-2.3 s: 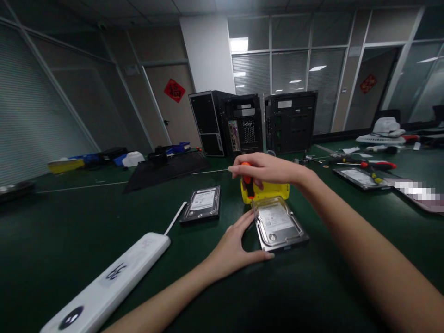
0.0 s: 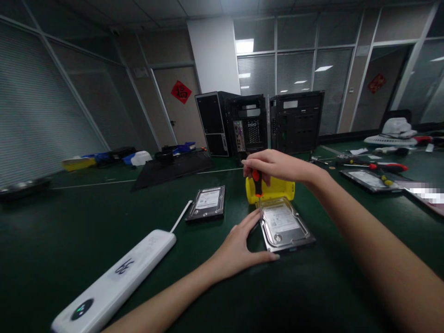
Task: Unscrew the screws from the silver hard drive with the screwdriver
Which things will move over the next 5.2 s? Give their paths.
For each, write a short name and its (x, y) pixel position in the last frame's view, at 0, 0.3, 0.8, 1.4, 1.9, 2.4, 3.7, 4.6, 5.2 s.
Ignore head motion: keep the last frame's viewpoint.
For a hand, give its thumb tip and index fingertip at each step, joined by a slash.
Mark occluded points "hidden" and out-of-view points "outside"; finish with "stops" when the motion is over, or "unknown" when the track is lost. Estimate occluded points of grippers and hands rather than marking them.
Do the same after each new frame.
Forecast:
right hand: (244, 165)/(249, 179) (241, 172)/(246, 183) (245, 166)/(248, 180) (242, 175)/(245, 180) (247, 165)/(248, 180) (243, 176)/(249, 183) (241, 175)/(247, 183) (246, 163)/(250, 177) (244, 168)/(246, 175)

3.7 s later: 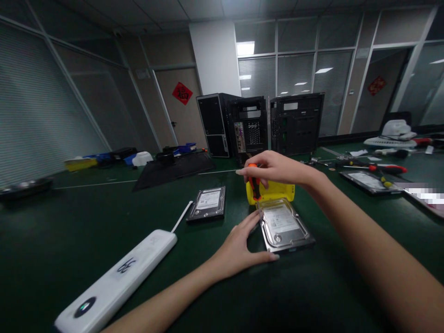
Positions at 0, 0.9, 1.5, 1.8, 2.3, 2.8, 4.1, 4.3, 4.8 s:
right hand: (242, 176)/(248, 184) (247, 164)/(250, 178) (245, 169)/(246, 176) (251, 165)/(251, 175) (243, 172)/(245, 174) (242, 172)/(247, 182) (239, 177)/(235, 174) (241, 171)/(241, 182) (238, 175)/(241, 181)

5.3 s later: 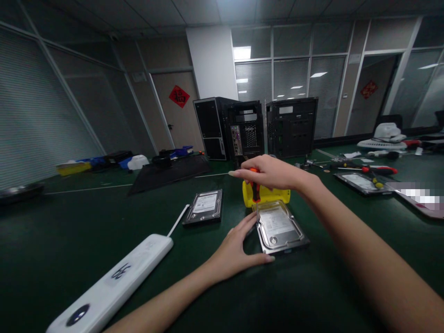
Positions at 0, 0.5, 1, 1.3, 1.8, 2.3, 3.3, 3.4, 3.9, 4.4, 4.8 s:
right hand: (237, 176)/(247, 184) (237, 183)/(252, 190) (238, 170)/(251, 185) (245, 171)/(249, 184) (239, 173)/(250, 181) (235, 182)/(251, 186) (235, 179)/(242, 184) (234, 181)/(245, 185) (233, 182)/(245, 183) (236, 178)/(246, 178) (240, 176)/(246, 174)

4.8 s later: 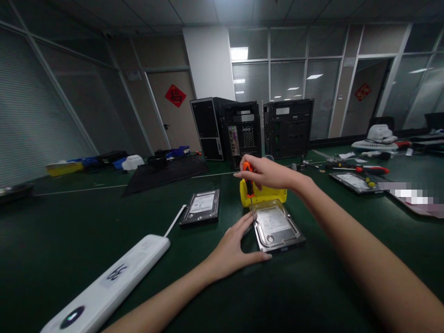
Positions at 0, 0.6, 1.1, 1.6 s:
orange and black screwdriver: (250, 191) (306, 204) (323, 219) hidden
right hand: (237, 176)/(244, 174) (284, 179)/(281, 189) (304, 195)/(305, 197) (299, 225)/(285, 205)

